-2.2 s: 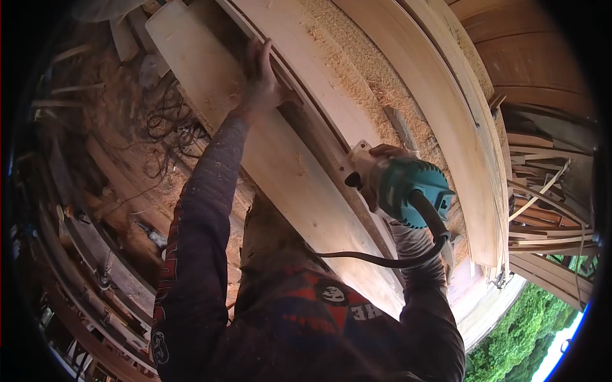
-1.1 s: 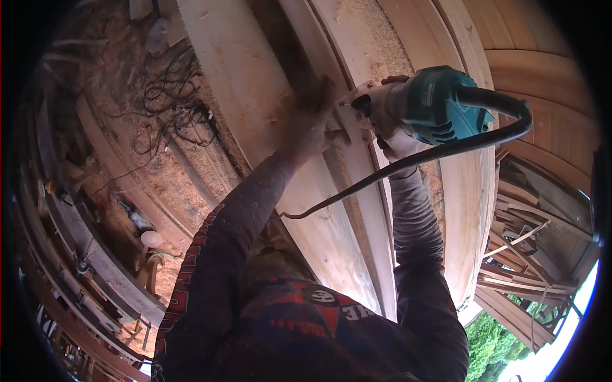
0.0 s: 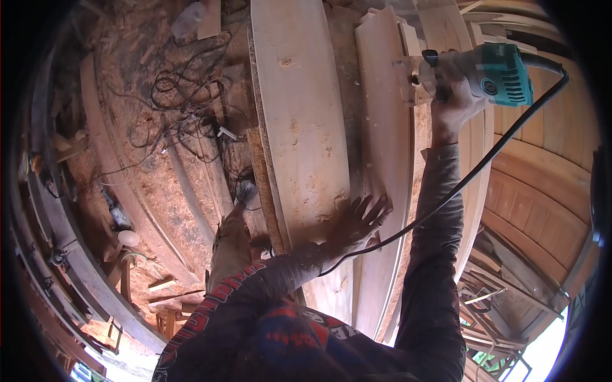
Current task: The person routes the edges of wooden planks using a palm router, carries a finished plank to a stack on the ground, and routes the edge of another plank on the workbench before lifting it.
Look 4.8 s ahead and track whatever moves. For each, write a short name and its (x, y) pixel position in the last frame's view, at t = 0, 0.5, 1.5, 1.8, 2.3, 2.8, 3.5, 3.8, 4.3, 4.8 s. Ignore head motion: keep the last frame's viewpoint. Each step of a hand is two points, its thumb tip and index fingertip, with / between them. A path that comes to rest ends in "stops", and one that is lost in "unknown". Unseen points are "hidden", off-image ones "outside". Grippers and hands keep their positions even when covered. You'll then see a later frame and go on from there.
teal palm router: (478, 74) (473, 26) outside outside outside outside (464, 26) (478, 69) (480, 136) (469, 208)
long pinkish wooden plank: (387, 177) (387, 166) (386, 166) (386, 162) (386, 169) (388, 179) (389, 202) (388, 219) (379, 232) (383, 250)
left hand: (377, 237)/(391, 206) (379, 247)/(390, 205) (379, 249)/(390, 206) (380, 250)/(391, 207) (379, 249)/(389, 207) (380, 248)/(390, 206) (381, 249)/(388, 206) (378, 248)/(387, 205) (376, 242)/(383, 202) (381, 246)/(384, 205)
right hand: (445, 67)/(444, 63) (437, 26)/(436, 18) outside outside outside outside (433, 22)/(443, 14) (447, 62)/(456, 55) (441, 141)/(457, 125) (436, 213)/(452, 196)

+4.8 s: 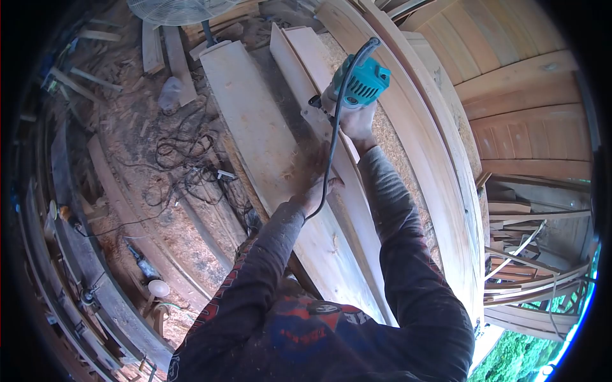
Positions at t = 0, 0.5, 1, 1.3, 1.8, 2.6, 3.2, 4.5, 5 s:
teal palm router: (354, 88) (375, 132) (398, 192) (406, 228) (413, 282) (423, 342) (429, 371) (361, 350) (363, 351)
long pinkish wooden plank: (348, 186) (349, 201) (350, 223) (348, 217) (353, 236) (353, 267) (351, 261) (392, 288) (392, 288)
left hand: (345, 183)/(326, 146) (341, 174)/(335, 155) (339, 176)/(330, 161) (341, 183)/(329, 169) (341, 182)/(327, 163) (313, 163)/(319, 142) (330, 167)/(321, 137) (366, 345)/(381, 350) (376, 351)/(387, 350)
right hand: (325, 103)/(333, 89) (344, 148)/(352, 133) (373, 202)/(375, 186) (376, 233)/(382, 220) (396, 276)/(398, 268) (411, 334)/(417, 327) (422, 364)/(426, 364) (349, 358)/(369, 353) (353, 358)/(372, 352)

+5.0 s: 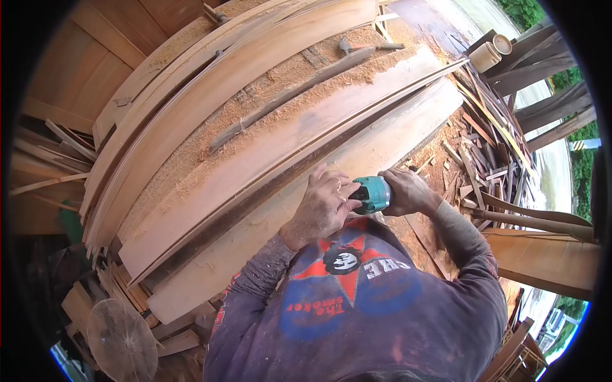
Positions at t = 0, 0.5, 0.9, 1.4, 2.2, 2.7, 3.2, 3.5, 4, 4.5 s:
teal palm router: (375, 194) (377, 195) (397, 192) (416, 196) (425, 218) (416, 232) (415, 225) (418, 221) (406, 134) (407, 132)
long pinkish wooden plank: (292, 158) (292, 158) (314, 138) (329, 145) (344, 165) (348, 163) (332, 161) (319, 148) (313, 140) (335, 134)
left hand: (356, 204)/(357, 186) (354, 194)/(353, 176) (290, 162)/(265, 160) (257, 184)/(232, 201) (296, 202)/(278, 175) (304, 228)/(297, 179) (283, 206)/(284, 185) (273, 190)/(277, 169) (279, 168)/(264, 157) (286, 173)/(269, 168)
right hand: (384, 207)/(380, 180) (388, 208)/(385, 182) (408, 208)/(407, 187) (423, 213)/(424, 195) (430, 235)/(433, 221) (422, 248)/(425, 234) (422, 242)/(426, 224) (428, 234)/(428, 216) (423, 142)/(416, 127) (420, 132)/(407, 117)

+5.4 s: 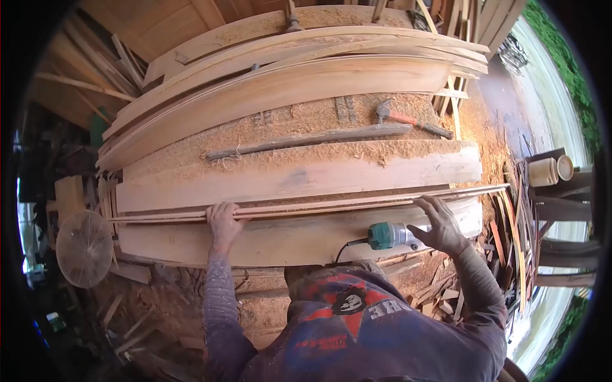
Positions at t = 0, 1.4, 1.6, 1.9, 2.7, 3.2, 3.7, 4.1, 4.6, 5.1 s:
long pinkish wooden plank: (316, 205) (229, 288) (222, 319) (213, 332) (168, 307) (142, 309) (131, 312) (124, 314) (122, 310) (103, 294)
left hand: (248, 218)/(238, 210) (217, 278)/(220, 285) (211, 314)/(213, 319) (203, 336)/(204, 336) (160, 315)/(165, 307) (141, 308)/(146, 303) (135, 303)/(136, 303) (131, 313)/(136, 315) (128, 310)/(133, 312) (104, 291)/(102, 289)
right hand: (414, 229)/(419, 200) (500, 286)/(511, 274) (450, 321)/(466, 313) (349, 367)/(357, 371) (197, 329)/(207, 330) (140, 327)/(144, 331) (127, 329)/(131, 331) (131, 330)/(134, 329) (133, 337)/(142, 336) (112, 311)/(116, 310)

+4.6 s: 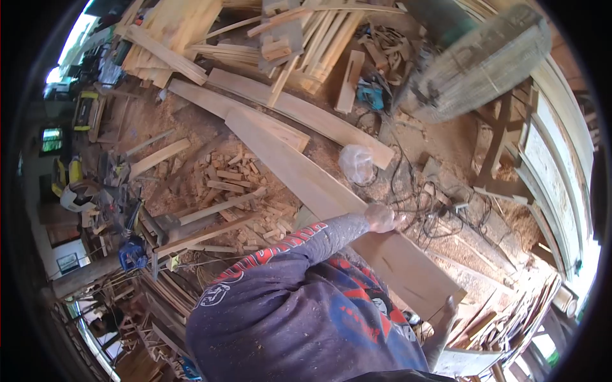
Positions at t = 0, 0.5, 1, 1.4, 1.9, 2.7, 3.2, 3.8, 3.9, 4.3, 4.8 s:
long pinkish wooden plank: (335, 201) (242, 128) (204, 104) (217, 109) (229, 103) hidden hidden hidden hidden hidden hidden
left hand: (403, 219)/(386, 222) (271, 125)/(260, 118) (209, 117)/(209, 117) (217, 118)/(223, 126) (236, 159)/(239, 170) (372, 196)/(363, 189) (480, 250)/(479, 245) (573, 223)/(576, 214) (573, 211)/(572, 201) (573, 216)/(570, 212) unknown
right hand: (451, 296)/(447, 290) (333, 197)/(331, 195) (234, 127)/(239, 134) (303, 167)/(307, 171) (327, 219)/(334, 225) (380, 294)/(375, 294) (366, 293)/(359, 291) (490, 327)/(487, 324) (494, 322)/(491, 320) (500, 308)/(494, 312) unknown

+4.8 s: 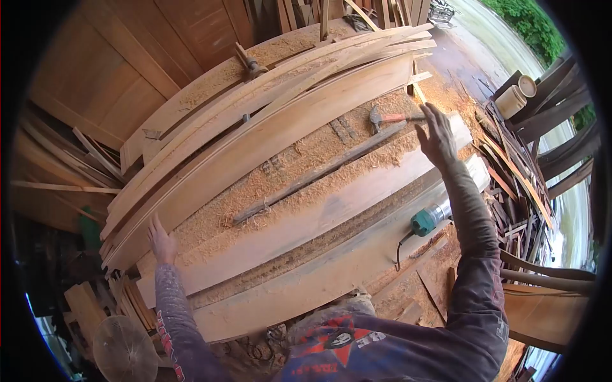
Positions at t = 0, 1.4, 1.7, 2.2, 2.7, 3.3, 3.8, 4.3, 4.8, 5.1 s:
teal palm router: (428, 219) (428, 219) (428, 219) (428, 219) (428, 219) (411, 248) (402, 337) outside (326, 341) (297, 292)
long tan wooden plank: (253, 145) (316, 250) (322, 238) (304, 248) (313, 244) stops
left hand: (171, 234)/(155, 215) (221, 298)/(217, 292) (237, 287)/(230, 284) (249, 283)/(237, 273) (254, 290)/(237, 273) (299, 309)/(295, 306) outside/(412, 367) outside (281, 370)/(267, 335) (261, 307)/(239, 270)
right hand: (419, 125)/(422, 105) (419, 199)/(416, 193) (418, 192)/(418, 183) (447, 232)/(452, 215) (444, 227)/(439, 203) (419, 252)/(417, 236) (371, 345)/(393, 324) (345, 378)/(374, 369) (289, 336)/(300, 332) (269, 292)/(276, 293)

